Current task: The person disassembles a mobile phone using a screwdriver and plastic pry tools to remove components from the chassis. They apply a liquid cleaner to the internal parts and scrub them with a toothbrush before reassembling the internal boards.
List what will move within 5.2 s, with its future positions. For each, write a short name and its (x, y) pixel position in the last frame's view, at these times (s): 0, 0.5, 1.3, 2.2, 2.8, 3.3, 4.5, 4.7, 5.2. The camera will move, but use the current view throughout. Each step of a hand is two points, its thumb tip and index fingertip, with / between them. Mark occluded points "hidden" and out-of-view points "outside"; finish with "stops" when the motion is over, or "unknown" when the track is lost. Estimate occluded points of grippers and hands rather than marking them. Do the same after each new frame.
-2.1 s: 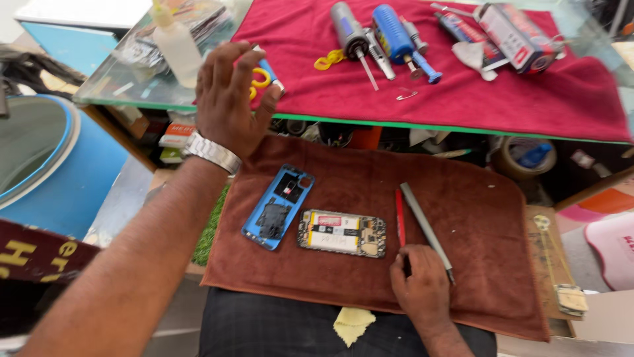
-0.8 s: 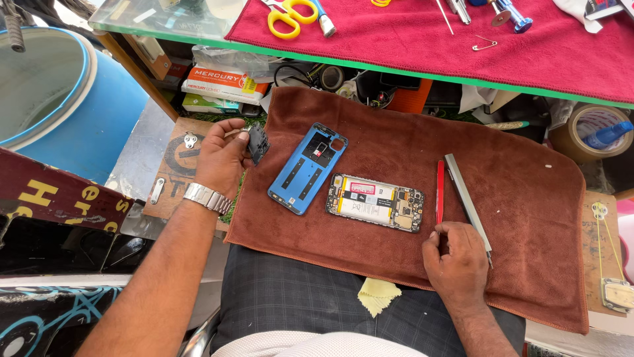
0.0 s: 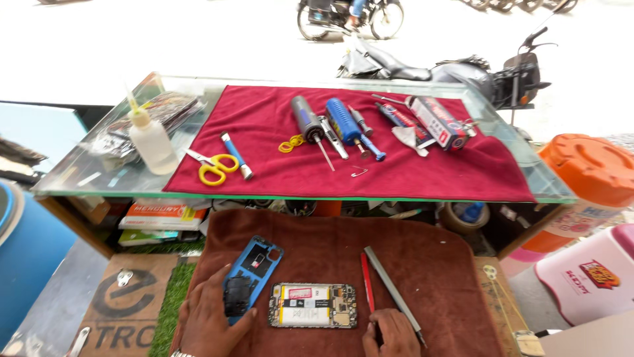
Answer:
squeeze bottle with yellow nozzle: (153, 144) (153, 144) (153, 144) (153, 144) (153, 144) (153, 144) (195, 246) outside (297, 355)
green toothbrush: (404, 214) (404, 214) (404, 214) (404, 214) (404, 214) (385, 221) (469, 281) (424, 310) (394, 301)
small black speaker module: hidden hidden (389, 208) (369, 306) (360, 295) stops
clear nozzle cap: (129, 94) (129, 94) (129, 94) (129, 94) (129, 94) (129, 94) (150, 210) (304, 352) (350, 309)
left hand: (254, 313)/(226, 260) (248, 311)/(222, 269) (251, 313)/(229, 273) (252, 314)/(229, 275) (253, 312)/(230, 275) (252, 312)/(229, 275) (152, 232)/(179, 226) outside/(303, 355) (308, 349)/(300, 334)
right hand: (372, 326)/(373, 316) (401, 170)/(403, 161) (371, 196)/(366, 189) (359, 301)/(366, 294) (407, 244)/(411, 244) (397, 226)/(392, 216) (457, 296)/(454, 287) (404, 328)/(400, 318) (360, 296)/(351, 303)

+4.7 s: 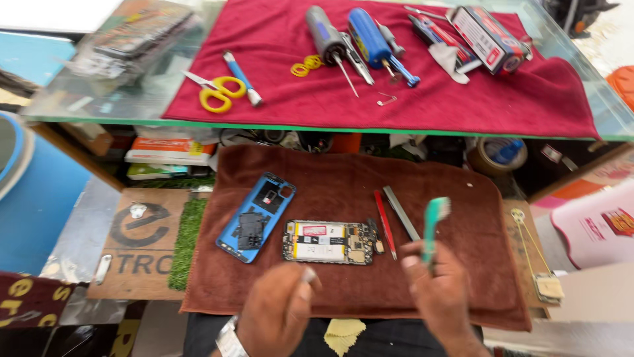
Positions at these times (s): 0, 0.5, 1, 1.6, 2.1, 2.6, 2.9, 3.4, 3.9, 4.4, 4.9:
squeeze bottle with yellow nozzle: (300, 285) (302, 279) (295, 273) (279, 240) (285, 235) (279, 242) (276, 267) (271, 269) (283, 274) (287, 273) (165, 228)
green toothbrush: (430, 243) (401, 233) (393, 186) (358, 274) (354, 282) (366, 277) (379, 227) (406, 173) (354, 228) (308, 246) (365, 233)
clear nozzle cap: (310, 277) (356, 240) (392, 182) (403, 179) (403, 179) (403, 179) (403, 179) (391, 176) (314, 242) (289, 255) (181, 233)
left hand: (305, 283)/(311, 279) (315, 274)/(307, 261) (296, 275)/(286, 254) (277, 249)/(285, 231) (285, 243)/(292, 233) (303, 248)/(295, 224) (303, 268)/(291, 253) (284, 267)/(274, 248) (292, 275)/(285, 243) (295, 277)/(286, 246) (189, 225)/(144, 220)
right hand: (408, 259)/(405, 250) (369, 228)/(359, 234) (388, 196)/(392, 202) (359, 284)/(358, 270) (354, 288)/(347, 278) (368, 272)/(357, 264) (369, 231)/(369, 230) (397, 179)/(400, 176) (332, 239)/(329, 234) (293, 257)/(292, 250) (351, 233)/(346, 223)

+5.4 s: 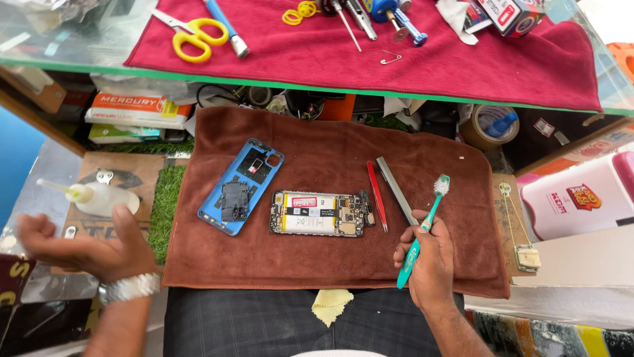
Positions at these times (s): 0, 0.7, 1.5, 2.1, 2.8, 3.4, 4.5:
green toothbrush: (423, 231) (426, 241) (401, 230) (366, 210) (382, 212) (419, 202) (453, 187)
small black speaker module: (367, 207) (353, 225) (332, 251) (336, 249) (344, 247) (347, 247) (335, 235)
left hand: (135, 205)/(44, 209) (367, 222)/(378, 212) (332, 236)/(328, 250) (337, 225)/(339, 241) (342, 219)/(345, 239) (344, 222)/(342, 241) (328, 206)/(336, 227)
right hand: (422, 229)/(413, 215) (420, 236)/(409, 220) (402, 239)/(396, 229) (373, 185)/(374, 182) (382, 194)/(387, 194) (430, 175)/(429, 182) (457, 180)/(460, 180)

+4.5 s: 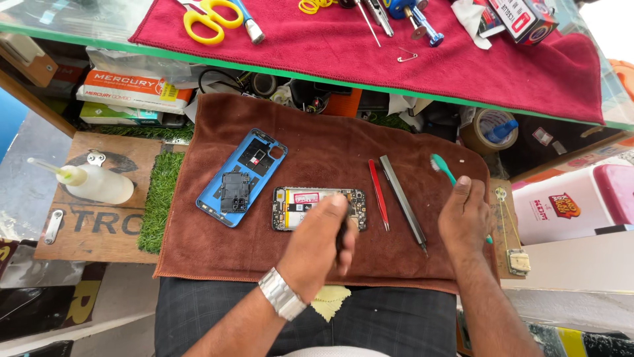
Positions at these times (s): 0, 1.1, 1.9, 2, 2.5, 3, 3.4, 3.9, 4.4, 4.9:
opened phone chassis with battery: (316, 208) (316, 208) (316, 208) (316, 208) (316, 208) (316, 208) (313, 208) (344, 229) (343, 229) (342, 218)
green toothbrush: (458, 190) (454, 210) stops
small black speaker module: (343, 231) (316, 240) (332, 261) (341, 263) (338, 253) (306, 233) (256, 220) (326, 188) (378, 206) (414, 215)
small yellow cloth: (330, 300) (330, 300) (341, 264) (345, 264) (349, 258) (332, 287) (331, 296) stops
left hand: (339, 201)/(346, 223) (309, 226)/(316, 245) (334, 255)/(338, 252) (342, 255)/(348, 256) (336, 241)/(342, 241) (298, 213)/(305, 216) (258, 224)/(263, 215) (323, 198)/(318, 189) (351, 224)/(333, 212) (369, 239)/(346, 167)
right hand: (460, 184)/(462, 184) (341, 298)/(344, 290) (354, 259)/(348, 253) (348, 254)/(350, 238) (361, 238)/(355, 240) (334, 288)/(344, 290) (331, 227)/(323, 174) (353, 215)/(352, 205) (393, 199)/(394, 196) (414, 217)/(417, 199)

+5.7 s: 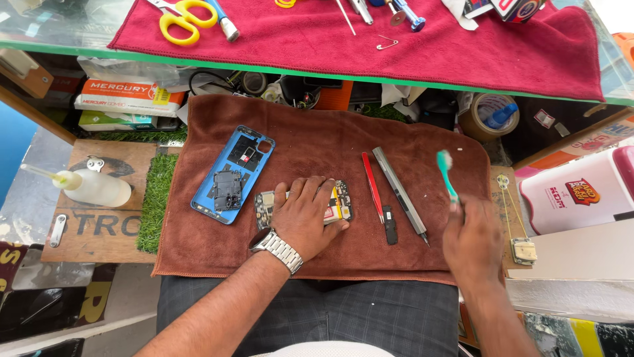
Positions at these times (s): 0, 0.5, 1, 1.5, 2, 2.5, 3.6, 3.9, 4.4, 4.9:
green toothbrush: (455, 198) (367, 237) (377, 243) (380, 238) (384, 239) (368, 235) (430, 217) stops
small black speaker module: (389, 224) (389, 224) (389, 224) (389, 224) (389, 224) (389, 224) (389, 224) (387, 251) (337, 208) (337, 204)
left hand: (345, 227)/(329, 181) (348, 231)/(326, 190) (347, 232)/(322, 188) (347, 227)/(324, 184) (349, 228)/(323, 184) (349, 226)/(325, 186) (330, 230)/(352, 213) (324, 233)/(341, 228) (331, 228)/(326, 198) (332, 228)/(333, 211)
right hand: (451, 208)/(455, 202) (378, 260)/(369, 231) (384, 246)/(381, 232) (383, 238)/(373, 223) (385, 240)/(373, 224) (380, 253)/(370, 234) (399, 226)/(402, 210) (382, 255)/(389, 219) (348, 202)/(346, 183) (342, 208)/(336, 186)

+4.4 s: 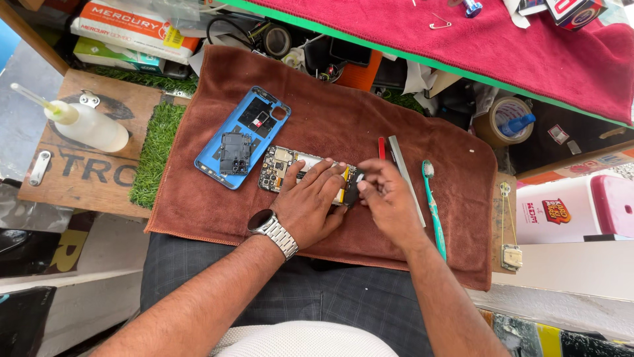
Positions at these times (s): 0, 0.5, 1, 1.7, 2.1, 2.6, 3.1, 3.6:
left hand: (342, 208)/(342, 177) (342, 209)/(346, 191) (347, 200)/(349, 153) (359, 177)/(361, 176) (360, 175)/(361, 175) (360, 184)/(364, 179) (356, 203)/(364, 179) (343, 192)/(350, 152)
right hand: (362, 185)/(363, 164) (355, 189)/(352, 166) (356, 192)/(363, 167) (354, 195)/(357, 196) (353, 200)/(356, 199) (353, 205)/(357, 195) (355, 211)/(360, 191) (372, 205)/(378, 184)

